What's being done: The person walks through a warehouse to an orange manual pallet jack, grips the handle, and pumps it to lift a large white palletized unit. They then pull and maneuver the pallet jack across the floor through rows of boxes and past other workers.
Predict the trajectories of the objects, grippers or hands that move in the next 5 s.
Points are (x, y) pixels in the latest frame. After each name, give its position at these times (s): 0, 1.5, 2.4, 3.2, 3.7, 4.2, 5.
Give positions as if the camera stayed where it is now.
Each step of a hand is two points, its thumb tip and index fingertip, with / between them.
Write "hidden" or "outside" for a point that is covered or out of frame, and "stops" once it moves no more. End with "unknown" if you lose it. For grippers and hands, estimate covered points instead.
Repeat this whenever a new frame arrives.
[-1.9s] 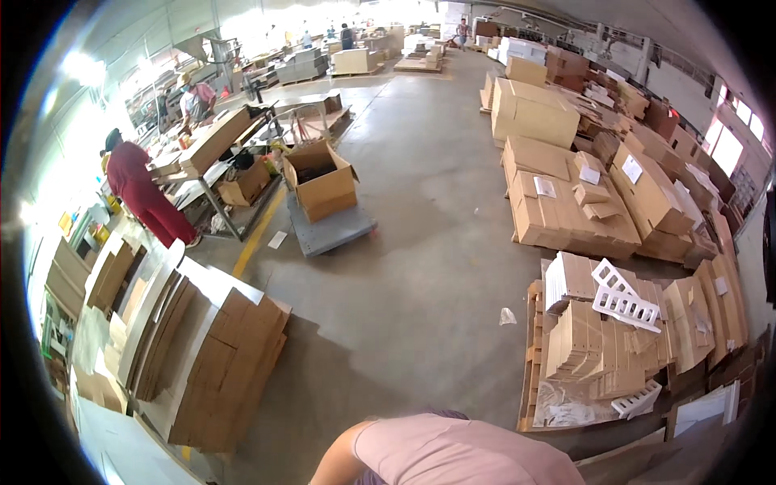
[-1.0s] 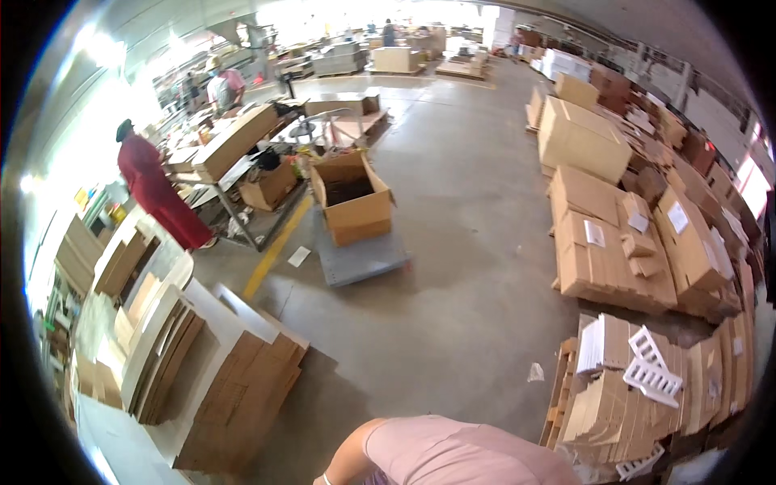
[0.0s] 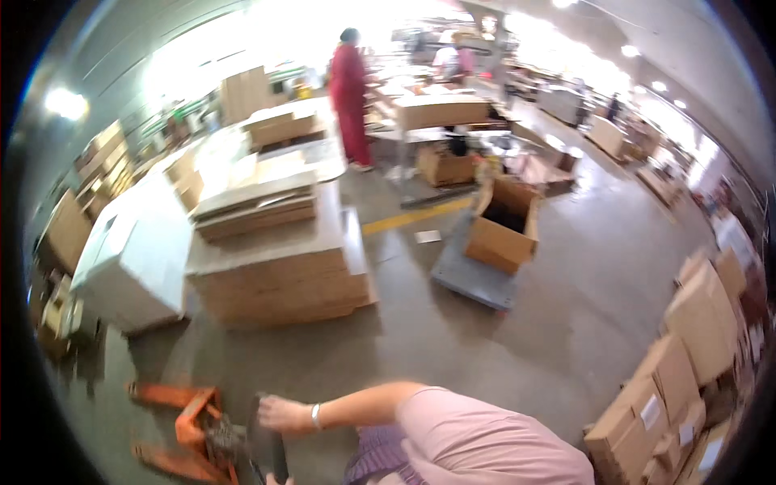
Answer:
orange manual pallet jack: (200, 424) (295, 392) (348, 420) (382, 426) (388, 388) (329, 403) (325, 481)
left hand: (293, 475)/(280, 472) (425, 467)/(403, 473) outside outside (445, 480)/outside (438, 421)/(393, 455) (447, 477)/outside
right hand: (280, 428)/(272, 422) (402, 411)/(391, 412) (316, 454)/(291, 442) (377, 434)/(354, 427) (342, 425)/(326, 421) (300, 414)/(278, 411) (293, 473)/(274, 465)

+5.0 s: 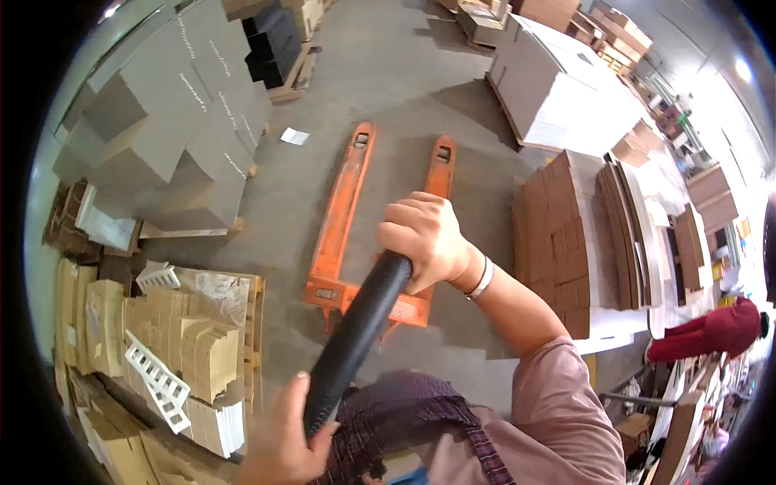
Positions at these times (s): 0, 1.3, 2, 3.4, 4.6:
orange manual pallet jack: (367, 303) (260, 225) (248, 142) (247, 67) (269, 55)
left hand: (328, 428)/(298, 376) (169, 169)/(167, 149) (170, 113)/(171, 101) (201, 49)/(207, 44) (248, 15)/(248, 13)
right hand: (383, 262)/(400, 244) (244, 119)/(251, 106) (231, 75)/(232, 70) (244, 36)/(246, 32) (252, 22)/(254, 19)

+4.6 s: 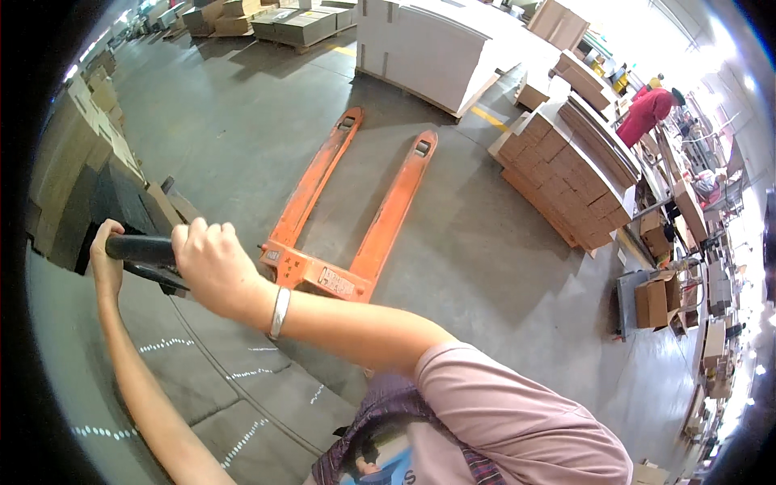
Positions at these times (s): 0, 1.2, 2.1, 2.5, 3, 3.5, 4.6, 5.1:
orange manual pallet jack: (318, 279) (275, 242) (304, 179) (332, 152) (311, 110) (314, 75) (360, 21) outside
left hand: (118, 241)/(118, 238) (127, 266)/(122, 267) (149, 173)/(140, 176) (170, 117)/(169, 113) (220, 56)/(221, 54) (271, 17)/(272, 15) outside outside
right hand: (197, 258)/(195, 247) (226, 274)/(210, 255) (240, 189)/(229, 167) (258, 118)/(255, 103) (298, 65)/(297, 54) (343, 23)/(343, 16) outside outside

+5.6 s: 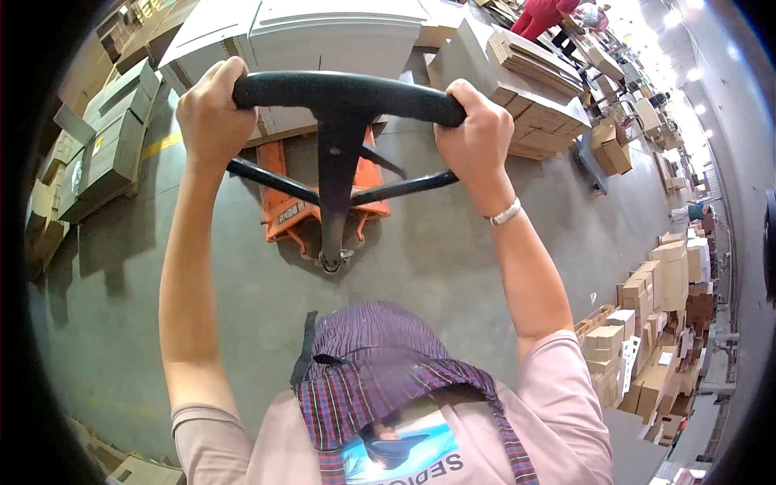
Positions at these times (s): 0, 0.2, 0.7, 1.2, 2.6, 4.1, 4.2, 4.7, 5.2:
orange manual pallet jack: (327, 206) (328, 234) (406, 253) (396, 255) (400, 194) (373, 74) (375, 68) (371, 62) (365, 73)
left hand: (243, 85)/(241, 79) (240, 92)/(238, 86) (220, 254)/(210, 280) (222, 141)/(225, 138) unknown
right hand: (446, 107)/(449, 101) (450, 116)/(454, 111) (466, 262)/(475, 264) (468, 150)/(473, 148) (410, 71)/(410, 69) outside outside outside outside

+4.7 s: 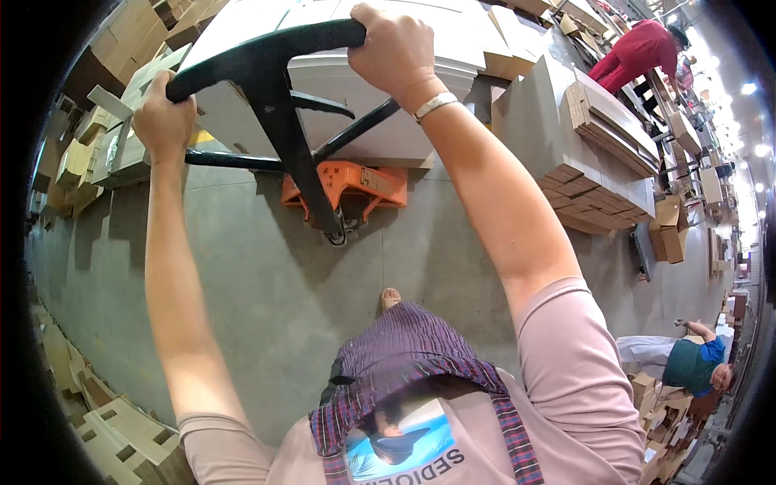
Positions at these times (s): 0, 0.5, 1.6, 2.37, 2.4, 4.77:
orange manual pallet jack: (343, 184) (333, 202) (297, 164) (360, 132) (359, 127) (358, 297)
left hand: (182, 84)/(179, 74) (193, 75)/(182, 64) (207, 50)/(189, 43) (181, 83)/(173, 72) (179, 85)/(170, 77) (242, 354)/(225, 346)
right hand: (358, 38)/(354, 23) (373, 25)/(366, 17) (376, 3)/outside (352, 26)/(353, 18) (349, 28)/(351, 21) (323, 338)/(327, 333)

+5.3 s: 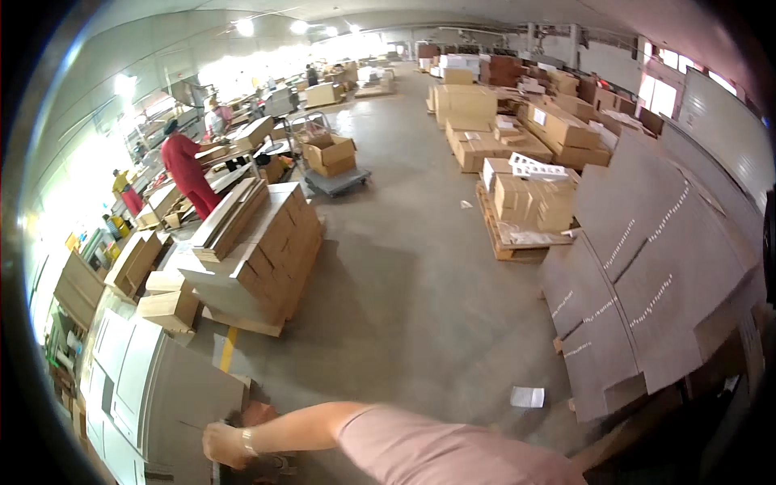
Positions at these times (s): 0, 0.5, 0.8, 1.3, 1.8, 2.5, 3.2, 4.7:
orange manual pallet jack: (255, 418) (225, 470) (220, 469) (217, 468) (218, 472) outside outside outside
pallet of stacked white panels: (158, 406) (158, 406) (138, 440) (132, 445) (139, 448) (139, 474) outside outside
right hand: outside outside outside outside outside outside (384, 484)/(376, 482) outside

